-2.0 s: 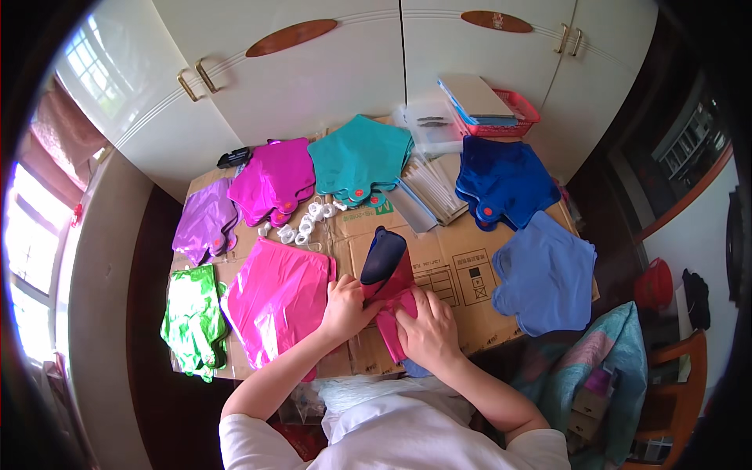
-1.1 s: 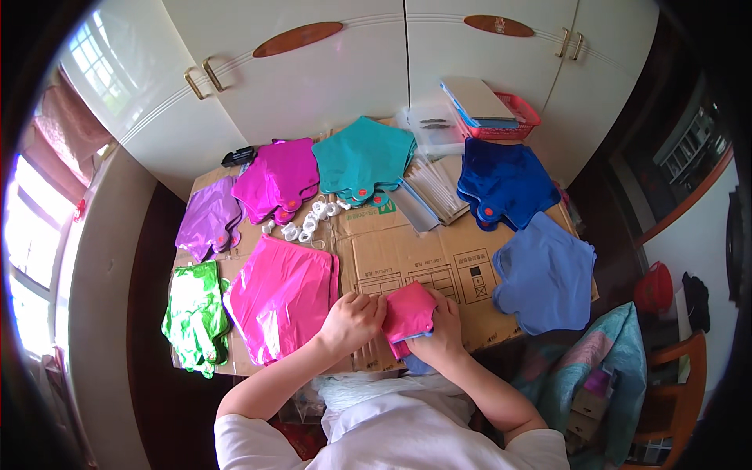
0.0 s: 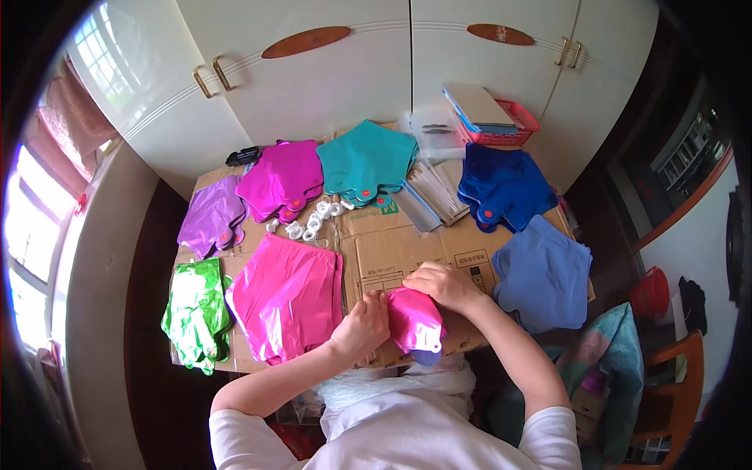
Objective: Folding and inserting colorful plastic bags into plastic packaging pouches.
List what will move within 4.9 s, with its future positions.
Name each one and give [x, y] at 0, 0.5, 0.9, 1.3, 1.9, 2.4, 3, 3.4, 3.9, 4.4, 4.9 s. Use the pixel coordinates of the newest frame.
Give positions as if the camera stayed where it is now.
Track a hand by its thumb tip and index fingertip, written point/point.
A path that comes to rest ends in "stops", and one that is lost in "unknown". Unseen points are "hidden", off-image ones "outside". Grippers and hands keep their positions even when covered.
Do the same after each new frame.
folded pink and blue foil balloon bundle: [415, 322] [420, 319] [420, 323] [418, 323] [417, 320] [414, 340] [399, 302] [405, 293] [411, 296] [404, 301] [402, 302]
left hand: [373, 318]/[380, 294] [390, 341]/[399, 315] [390, 345]/[401, 319] [406, 373]/[416, 330] [400, 366]/[413, 331] [388, 349]/[392, 336] [372, 301]/[375, 296] [379, 288]/[375, 282] [377, 299]/[376, 297] [373, 309]/[373, 305] [371, 312]/[374, 302]
right hand: [417, 288]/[406, 282] [419, 288]/[408, 280] [424, 302]/[410, 295] [426, 302]/[412, 295] [439, 357]/[424, 316] [442, 337]/[440, 323] [419, 290]/[424, 284] [418, 270]/[417, 262] [421, 264]/[419, 266] [413, 287]/[408, 271] [404, 309]/[406, 276]

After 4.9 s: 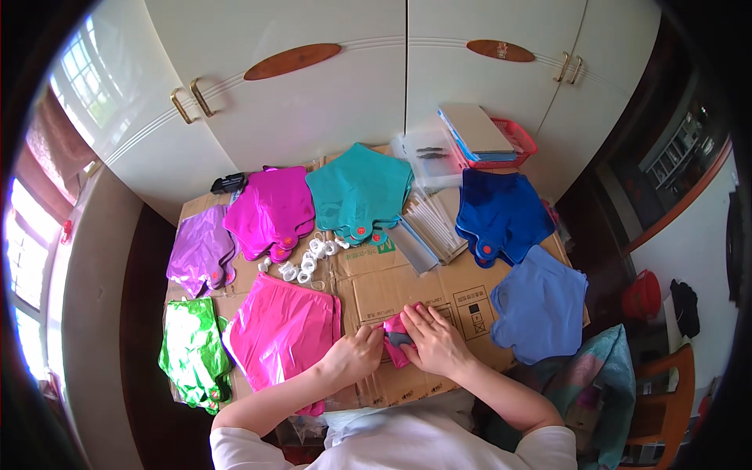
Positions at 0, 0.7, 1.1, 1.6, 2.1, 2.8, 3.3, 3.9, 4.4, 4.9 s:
folded pink and blue foil balloon bundle: [402, 340] [413, 377] [407, 303] [385, 309] [389, 309] [398, 314] [399, 329] stops
cardboard backing card with blue barcode flap: [412, 247] [411, 260] [394, 300] [397, 299] [397, 300] [399, 305] [397, 316] stops
small white ribbon coil: hidden hidden [343, 242] [343, 242] [343, 242] [343, 242] [348, 253] [379, 294] [390, 304] hidden
left hand: [372, 351]/[373, 340] [398, 288]/[402, 281] [364, 352]/[372, 343] [379, 369]/[379, 337] [385, 376]/[387, 333] [394, 371]/[397, 340] [400, 370]/[409, 350] stops
right hand: [404, 345]/[405, 314] [422, 401]/[419, 367] [415, 302]/[417, 306] [392, 305]/[395, 305] [393, 298]/[384, 275] [377, 287]/[369, 263] [370, 259]/[372, 254] [383, 296]/[389, 289] [393, 313]/[389, 299] [395, 323]/[399, 313]

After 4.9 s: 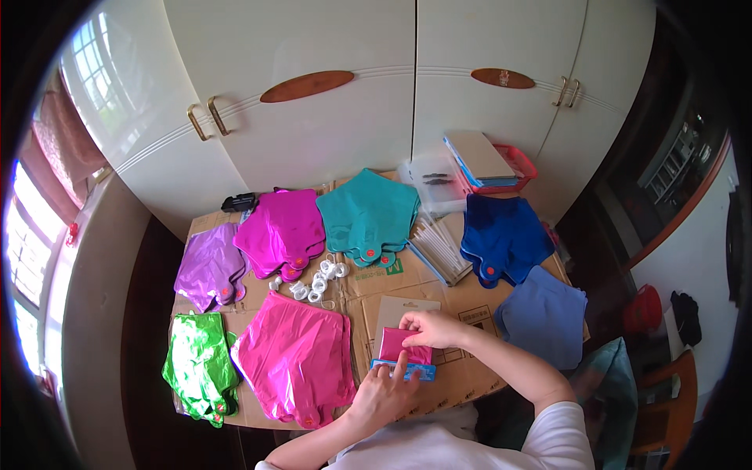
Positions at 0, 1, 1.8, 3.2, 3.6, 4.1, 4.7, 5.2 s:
folded pink and blue foil balloon bundle: [404, 348] [404, 345] [392, 344] [395, 380] [392, 373] [398, 357] [409, 353] [400, 338]
cardboard backing card with blue barcode flap: [407, 336] [404, 335] [399, 335] [397, 371] [393, 365] [404, 352] [414, 343] [404, 326]
clear plastic packaging pouch: [437, 184] [431, 185] [452, 273] [445, 335] [421, 341] [414, 341] [421, 333] [409, 316]
left hand: [405, 389]/[415, 369] [399, 383]/[402, 370] [385, 380]/[389, 366] [376, 406]/[380, 403] [378, 401]/[384, 396] [391, 388]/[400, 381] [396, 382]/[405, 373] [390, 375]/[401, 364]
right hand: [400, 342]/[404, 334] [435, 194]/[435, 194] [440, 314]/[437, 309] [420, 338]/[420, 336] [406, 353]/[405, 350] [413, 359]/[405, 346] [451, 354]/[434, 337] [415, 366]/[408, 351]

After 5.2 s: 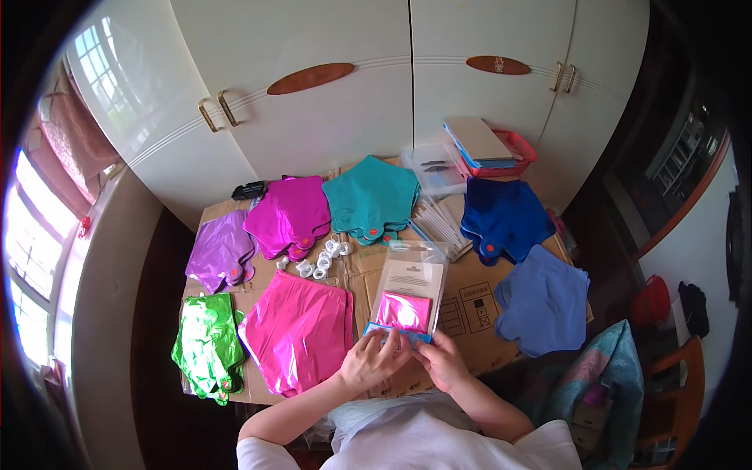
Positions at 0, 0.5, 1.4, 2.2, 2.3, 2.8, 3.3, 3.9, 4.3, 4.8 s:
folded pink and blue foil balloon bundle: [403, 313] [410, 316] [402, 313] [395, 307] [393, 312] [383, 334] [381, 341] [381, 347] [384, 363] [379, 345]
cardboard backing card with blue barcode flap: [407, 301] [413, 305] [404, 300] [395, 298] [393, 300] [390, 320] [390, 326] [391, 335] [401, 351] [389, 334]
clear plastic packaging pouch: [410, 288] [416, 294] [404, 290] [394, 293] [393, 296] [391, 319] [391, 324] [391, 335] [401, 351] [389, 334]
left hand: [393, 349]/[403, 338] [376, 334]/[372, 319] [367, 334]/[369, 338] [375, 344]/[375, 325] [384, 341]/[389, 327] [364, 354]/[365, 353] [361, 364]/[363, 361] [358, 367]/[360, 357] [361, 374]/[365, 367] [356, 364]/[358, 354]
right hand: [417, 341]/[411, 326] [428, 340]/[419, 329] [424, 332]/[418, 321] [420, 331]/[421, 330] [416, 335]/[418, 335] [435, 294]/[447, 276] [426, 297]/[430, 295] [431, 313]/[429, 311] [446, 317]/[411, 326] [424, 316]/[425, 312]

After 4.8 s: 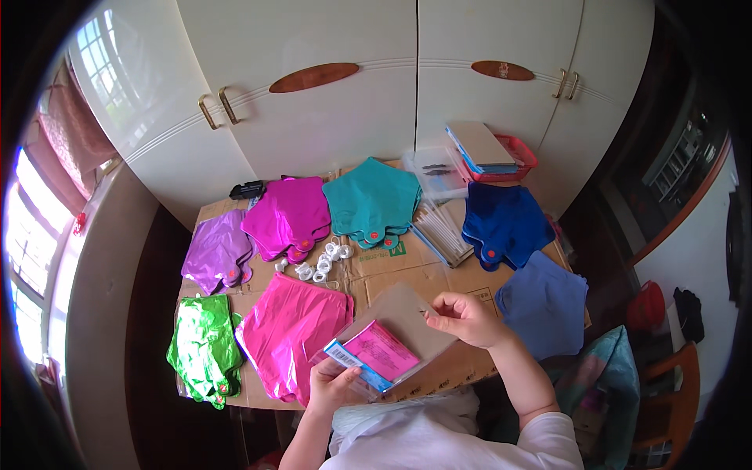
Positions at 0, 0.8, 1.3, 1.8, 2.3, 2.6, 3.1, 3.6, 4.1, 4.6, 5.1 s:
folded pink and blue foil balloon bundle: [381, 350] [399, 334] [400, 335] [400, 335] [398, 337] [397, 337] [396, 322] stops
cardboard backing card with blue barcode flap: [391, 340] [403, 328] [404, 329] [404, 329] [402, 331] [401, 329] [395, 315] stops
clear plastic packaging pouch: [391, 340] [403, 328] [404, 329] [404, 329] [402, 331] [401, 329] [395, 317] stops
thin white wrapped straw: hidden hidden hidden hidden hidden hidden [450, 228] [429, 300] [432, 347] [428, 322] [429, 316]
left hand: [357, 369]/[358, 359] [391, 369]/[382, 346] [390, 371]/[384, 347] [391, 371]/[386, 349] [396, 372]/[386, 349] [401, 369]/[387, 349] [384, 362]/[392, 340] [383, 359]/[384, 352] [385, 364]/[387, 354] [392, 360]/[401, 344] [393, 362]/[410, 336]
right hand: [427, 322]/[428, 318] [413, 348]/[401, 310] [430, 341]/[405, 317] [432, 338]/[405, 321] [410, 323]/[395, 311] [406, 320]/[394, 307] [460, 239]/[466, 235] [450, 333]/[446, 316] [430, 381]/[428, 375] [435, 368]/[433, 356] [437, 364]/[433, 352]

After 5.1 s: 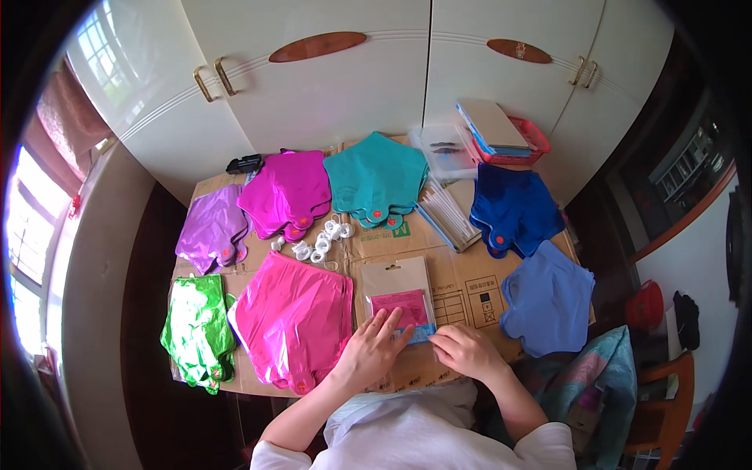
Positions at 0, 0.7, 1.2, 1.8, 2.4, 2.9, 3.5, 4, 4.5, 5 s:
left hand: [392, 349]/[411, 324] [396, 352]/[411, 327] [397, 351]/[411, 327] [395, 351]/[410, 328] [426, 346]/[420, 340] [423, 345]/[423, 345] [432, 355]/[432, 347] [429, 352]/[428, 348] [432, 356]/[431, 347] [359, 373]/[354, 371]
right hand: [437, 353]/[434, 341] [432, 343]/[430, 330] [376, 261]/[374, 240] [393, 299]/[384, 286] [400, 294]/[390, 285] [397, 300]/[389, 290] [394, 304]/[387, 295] [395, 305]/[387, 294] [395, 305]/[389, 294] [395, 311]/[385, 301]

